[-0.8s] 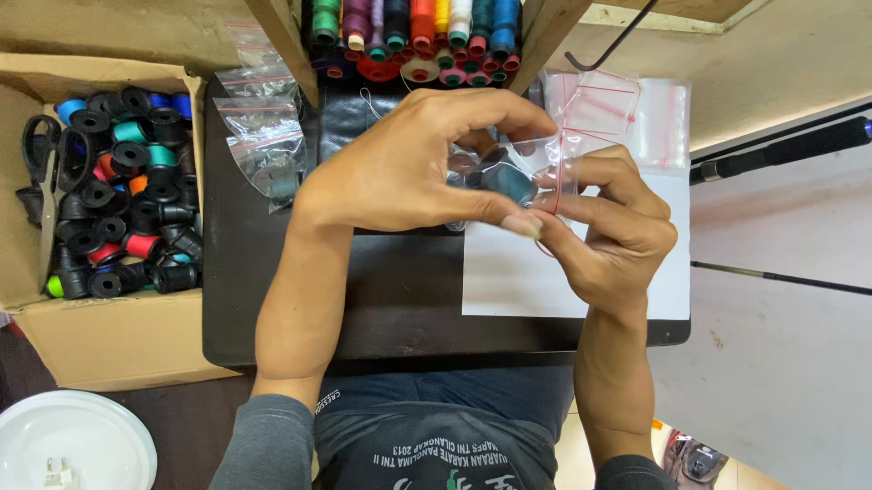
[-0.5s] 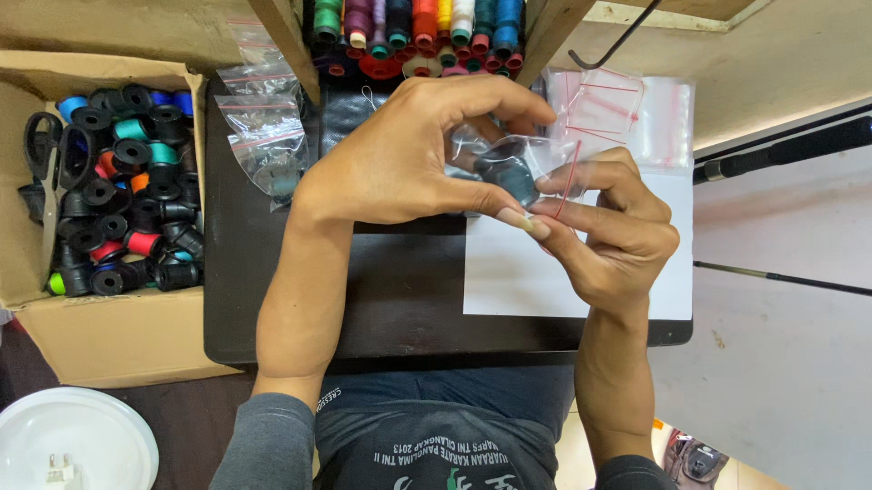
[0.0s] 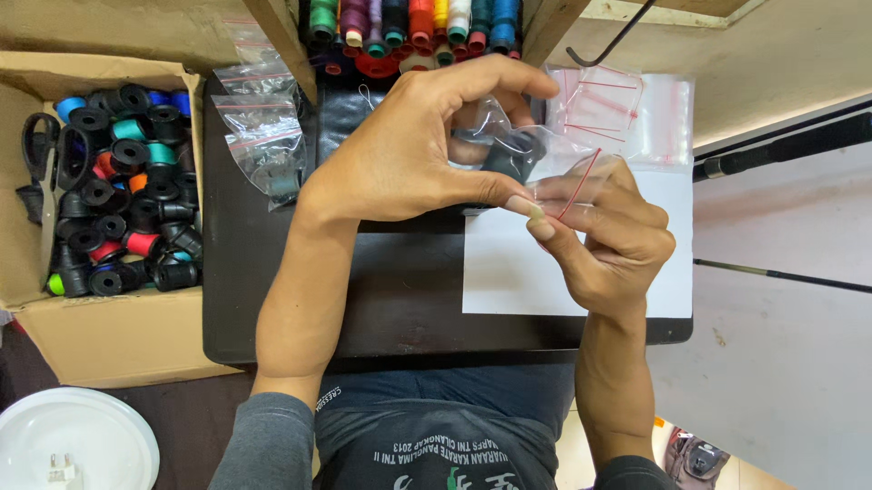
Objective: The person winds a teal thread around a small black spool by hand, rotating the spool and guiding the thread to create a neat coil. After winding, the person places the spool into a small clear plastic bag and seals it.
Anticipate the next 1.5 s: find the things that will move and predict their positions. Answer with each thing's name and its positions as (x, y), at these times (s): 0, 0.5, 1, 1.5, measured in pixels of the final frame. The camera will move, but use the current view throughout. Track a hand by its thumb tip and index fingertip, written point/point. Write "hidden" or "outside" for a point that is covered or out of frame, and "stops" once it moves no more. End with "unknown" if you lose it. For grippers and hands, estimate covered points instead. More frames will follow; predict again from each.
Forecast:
small clear zip bag with red seal line: (535, 167) (540, 175) (517, 200) (519, 202)
black spool of teal thread: (507, 162) (489, 168) (471, 222) (476, 220)
left hand: (535, 198)/(553, 97) (537, 215)/(558, 112) (518, 235)/(545, 152) (516, 243)/(549, 156)
right hand: (535, 213)/(534, 217) (558, 223)/(557, 250) (551, 226)/(550, 255) (540, 234)/(546, 248)

